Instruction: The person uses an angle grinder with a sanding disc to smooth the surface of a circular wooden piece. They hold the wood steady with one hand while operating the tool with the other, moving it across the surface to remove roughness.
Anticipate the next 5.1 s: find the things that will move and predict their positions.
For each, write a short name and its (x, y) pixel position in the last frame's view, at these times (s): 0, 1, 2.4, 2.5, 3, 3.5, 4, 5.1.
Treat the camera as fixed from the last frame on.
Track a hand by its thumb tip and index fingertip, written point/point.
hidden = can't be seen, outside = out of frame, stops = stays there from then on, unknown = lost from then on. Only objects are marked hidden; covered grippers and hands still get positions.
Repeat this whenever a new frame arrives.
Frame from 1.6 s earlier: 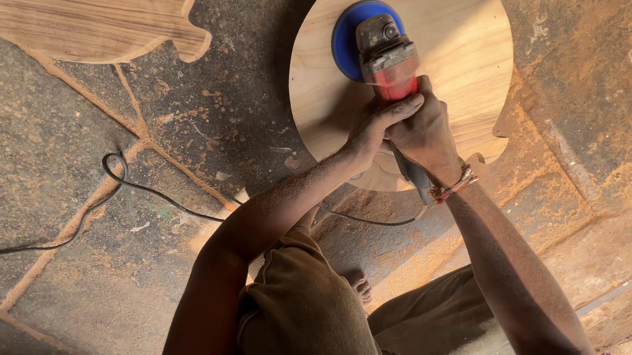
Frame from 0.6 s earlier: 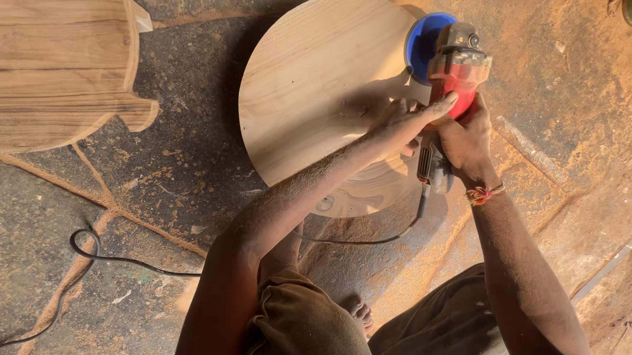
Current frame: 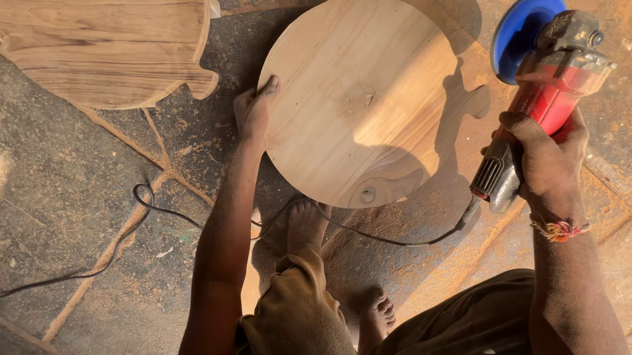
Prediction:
red angle grinder with blue sanding disc: (546, 101) (373, 76) (399, 70) (416, 65) (445, 92) (376, 75) (343, 86) (429, 99)
round pale wooden board with small handle: (359, 102) (362, 124) stops
left hand: (276, 79)/(280, 81) (386, 92)/(395, 89) (414, 88)/(418, 87) (427, 86)/(432, 88) (444, 106)/(443, 111) (381, 97)/(389, 98) (354, 104)/(359, 101) (445, 118)/(446, 118)
right hand: (510, 120)/(529, 97) (370, 102)/(385, 88) (395, 99)/(409, 83) (406, 100)/(421, 82) (418, 115)/(435, 102) (363, 108)/(382, 96) (335, 119)/(353, 102) (419, 128)/(432, 109)

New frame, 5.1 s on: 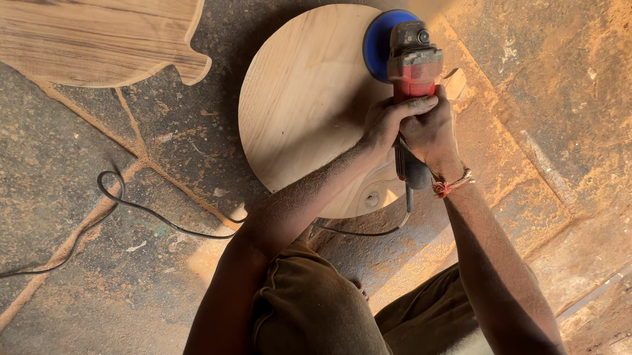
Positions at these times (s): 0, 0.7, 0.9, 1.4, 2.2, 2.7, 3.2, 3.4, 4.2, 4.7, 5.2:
red angle grinder with blue sanding disc: (415, 82) (377, 58) (398, 61) (315, 83) (429, 87) (365, 114) (455, 123) (406, 134) (437, 104) (335, 76) (429, 92)
left hand: (431, 99)/(431, 102) (387, 78)/(395, 80) (406, 83)/(411, 85) (333, 100)/(339, 91) (437, 104)/(437, 106) (375, 133)/(380, 126) (460, 146)/(457, 135) (417, 155)/(416, 147) (447, 124)/(447, 120) (349, 93)/(357, 88) (438, 114)/(438, 114)
right hand: (406, 111)/(418, 93) (369, 88)/(387, 76) (391, 91)/(406, 77) (321, 111)/(338, 92) (412, 108)/(429, 95) (362, 141)/(378, 125) (433, 148)/(450, 129) (394, 160)/(411, 140) (426, 133)/(441, 112) (341, 111)/(357, 93) (418, 121)/(432, 104)

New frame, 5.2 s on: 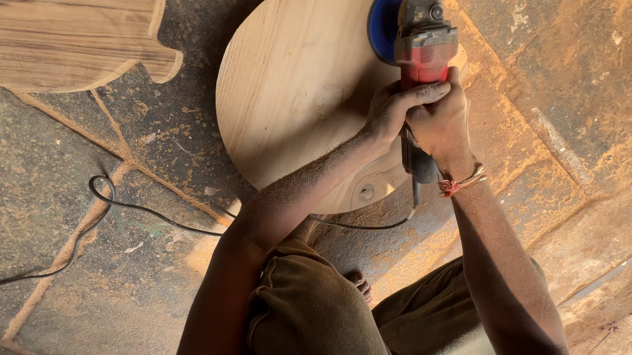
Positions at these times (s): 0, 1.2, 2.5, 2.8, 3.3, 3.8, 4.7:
red angle grinder with blue sanding disc: (426, 67) (438, 122) (439, 161) (391, 181) (459, 146) (444, 159) (445, 161)
left hand: (436, 92)/(437, 91) (450, 148)/(445, 130) (447, 186)/(439, 177) (407, 199)/(404, 188) (473, 171)/(467, 159) (456, 184)/(449, 173) (458, 183)/(451, 171)
right hand: (415, 101)/(429, 80) (423, 152)/(439, 133) (423, 185)/(442, 169) (377, 204)/(411, 174) (443, 172)/(461, 151) (424, 179)/(445, 160) (428, 182)/(448, 163)

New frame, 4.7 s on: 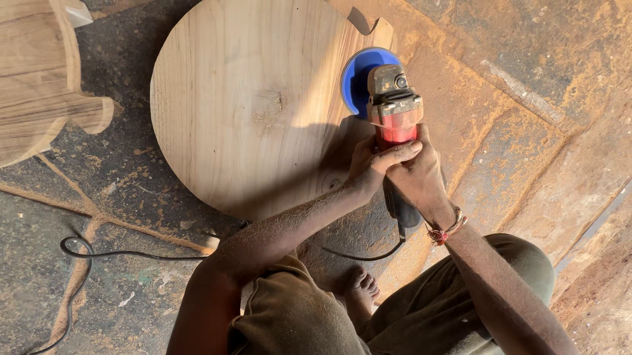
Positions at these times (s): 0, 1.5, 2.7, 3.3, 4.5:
red angle grinder with blue sanding disc: (397, 127) (372, 135) (357, 134) (291, 167) (246, 169)
left hand: (414, 145)/(410, 134) (388, 158)/(387, 143) (371, 154)/(376, 139) (311, 178)/(319, 166) (271, 177)/(278, 164)
right hand: (388, 154)/(402, 128) (368, 162)/(383, 137) (346, 161)/(363, 139) (302, 193)/(301, 167) (264, 190)/(266, 171)

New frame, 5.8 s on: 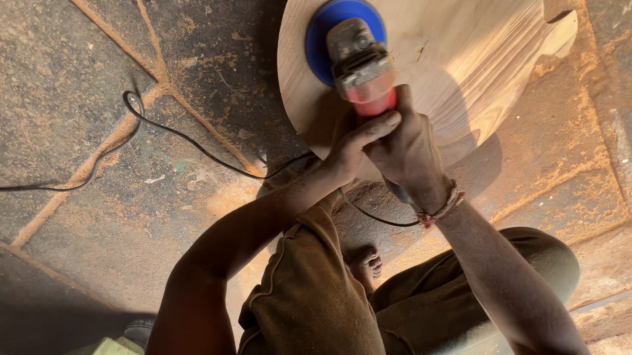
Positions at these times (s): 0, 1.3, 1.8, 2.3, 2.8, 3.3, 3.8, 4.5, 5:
red angle grinder with blue sanding disc: (372, 98) (419, 133) (489, 106) (393, 95) (491, 92) (384, 64) (478, 53) (363, 47) (477, 37)
left hand: (390, 118)/(396, 106) (435, 157)/(436, 140) (494, 144)/(487, 134) (410, 115)/(418, 104) (499, 125)/(487, 126) (401, 86)/(412, 77) (489, 86)/(484, 86) (384, 68)/(397, 59) (488, 66)/(482, 69)
right hand: (367, 124)/(388, 104) (406, 154)/(433, 141) (454, 128)/(477, 112) (385, 120)/(404, 101) (456, 116)/(480, 100) (376, 107)/(399, 74) (451, 86)/(474, 70) (367, 85)/(381, 58) (454, 68)/(473, 50)

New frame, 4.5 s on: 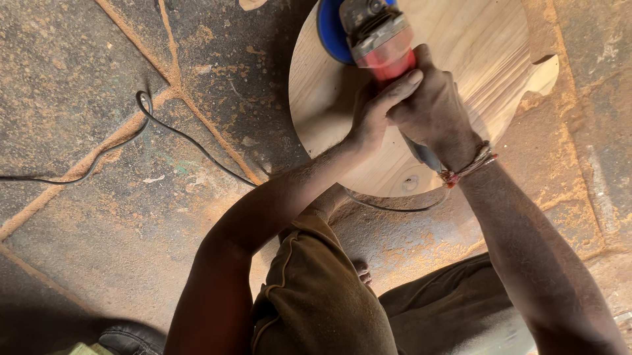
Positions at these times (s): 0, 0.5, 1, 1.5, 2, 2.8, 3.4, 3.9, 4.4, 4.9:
red angle grinder with blue sanding disc: (389, 60) (495, 65) (356, 79) (487, 16) (354, 77) (440, 96) (477, 70) (405, 117) (489, 56) (379, 58)
left hand: (408, 82)/(419, 76) (504, 92)/(495, 96) (378, 98)/(387, 87) (489, 51)/(483, 57) (377, 93)/(385, 86) (453, 123)/(456, 117) (495, 97)/(491, 91) (422, 139)/(423, 129) (496, 90)/(491, 90) (396, 77)/(405, 68)
right hand: (389, 97)/(406, 72) (471, 91)/(489, 76) (370, 107)/(375, 84) (460, 56)/(480, 36) (365, 106)/(375, 80) (423, 130)/(441, 110) (458, 99)/(484, 84) (398, 142)/(415, 122) (465, 88)/(491, 73) (390, 91)/(400, 69)

